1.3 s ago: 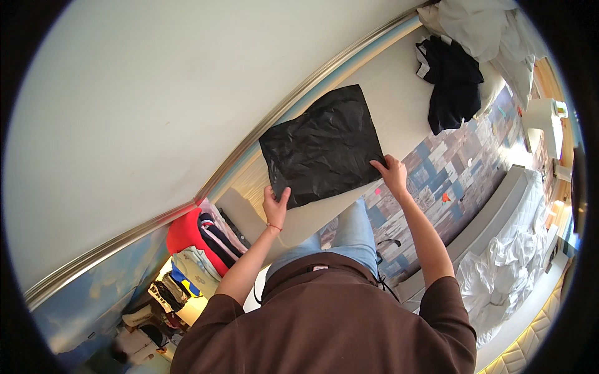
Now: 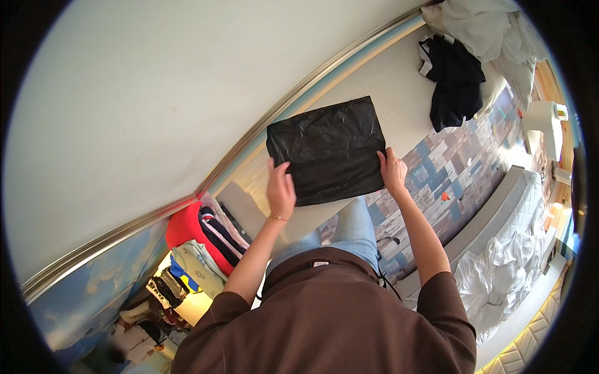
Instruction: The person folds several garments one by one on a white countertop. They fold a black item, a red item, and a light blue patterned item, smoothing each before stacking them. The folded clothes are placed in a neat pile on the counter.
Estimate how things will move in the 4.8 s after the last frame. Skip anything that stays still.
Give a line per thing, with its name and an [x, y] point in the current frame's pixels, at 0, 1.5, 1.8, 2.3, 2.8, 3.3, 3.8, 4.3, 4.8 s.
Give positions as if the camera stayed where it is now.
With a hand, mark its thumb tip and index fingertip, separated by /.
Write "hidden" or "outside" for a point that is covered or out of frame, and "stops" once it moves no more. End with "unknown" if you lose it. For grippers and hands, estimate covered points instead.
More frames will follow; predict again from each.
black plastic bag: [328, 152] [320, 153] [319, 156] [320, 158] [322, 159] [320, 164] stops
left hand: [291, 174]/[288, 164] [330, 185]/[327, 163] [329, 188]/[325, 166] [330, 194]/[325, 170] [332, 199]/[322, 175] [336, 203]/[326, 180] [323, 168]/[317, 146] [310, 175]/[295, 155] unknown
right hand: [379, 152]/[387, 154] [377, 166]/[383, 158] [377, 166]/[381, 158] [379, 171]/[384, 164] [315, 194]/[313, 170] [346, 161]/[347, 135] [339, 175]/[337, 150] [315, 186]/[309, 163] [344, 119]/[348, 95]

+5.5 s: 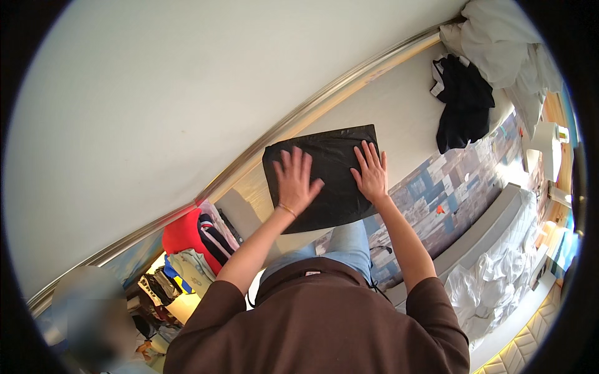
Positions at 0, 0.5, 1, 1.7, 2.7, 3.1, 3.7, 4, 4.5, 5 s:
black plastic bag: [325, 177] [335, 169] [323, 180] [330, 193] [329, 172] [329, 173] [327, 177] [327, 178] stops
left hand: [320, 181]/[306, 156] [343, 223]/[355, 210] [313, 232]/[327, 224] [316, 241]/[332, 227] [297, 202]/[296, 210] [293, 202]/[286, 202] [331, 193]/[315, 172] [327, 193]/[315, 174] [328, 194]/[314, 174] [300, 186]/[270, 175]
right hand: [353, 168]/[357, 147] [374, 189]/[394, 177] [399, 191]/[394, 166] [385, 197]/[366, 200] [360, 160]/[366, 158] [357, 160]/[374, 160] [325, 198]/[321, 175] [332, 190]/[330, 164] [335, 179]/[331, 155] [343, 161]/[344, 135]

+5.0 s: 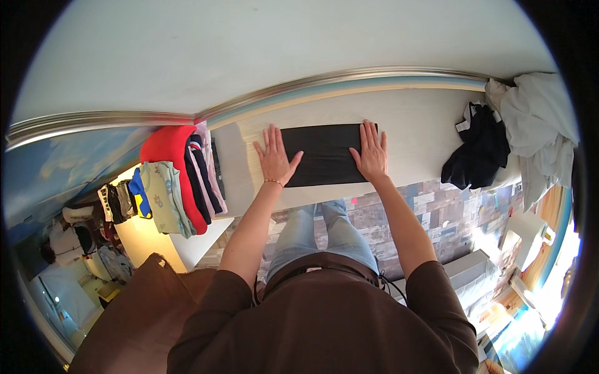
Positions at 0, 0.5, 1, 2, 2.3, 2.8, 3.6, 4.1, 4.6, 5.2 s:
black plastic bag: [324, 154] [329, 156] [333, 172] [321, 160] [322, 159] [323, 158] [315, 161] [325, 160] [330, 176] [325, 167]
left hand: [300, 152]/[276, 128] [340, 203]/[342, 171] [325, 202]/[340, 192] [300, 171]/[295, 182] [300, 172]/[293, 174] [328, 167]/[314, 144] [304, 161]/[284, 142] [330, 203]/[333, 168] [321, 202]/[333, 193] [306, 174]/[302, 181]
right hand: [350, 147]/[363, 123] [357, 138]/[367, 134] [373, 198]/[383, 177] [344, 158]/[354, 162] [345, 157]/[354, 160] [346, 157]/[354, 156] [330, 150]/[332, 126] [345, 146]/[350, 142] [366, 198]/[356, 174] [343, 159]/[349, 163]

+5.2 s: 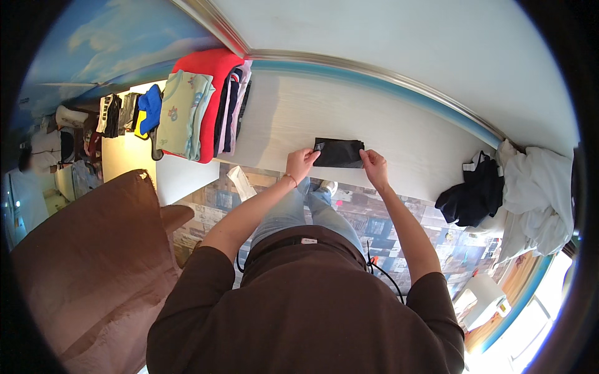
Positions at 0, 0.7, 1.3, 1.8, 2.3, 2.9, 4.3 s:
black plastic bag: [339, 153] [339, 154] [339, 153] [337, 154] [337, 150] [327, 178] [195, 101]
left hand: [319, 152]/[312, 158] [329, 152]/[321, 135] [337, 180]/[343, 149] [329, 170]/[322, 139] [325, 141]/[320, 134] [312, 181]/[307, 179] [193, 103]/[186, 97]
right hand: [358, 152]/[361, 159] [354, 153]/[363, 161] [328, 170]/[337, 147] [344, 162]/[359, 139] [354, 149]/[366, 133] [347, 161]/[342, 160] [306, 165]/[299, 176]

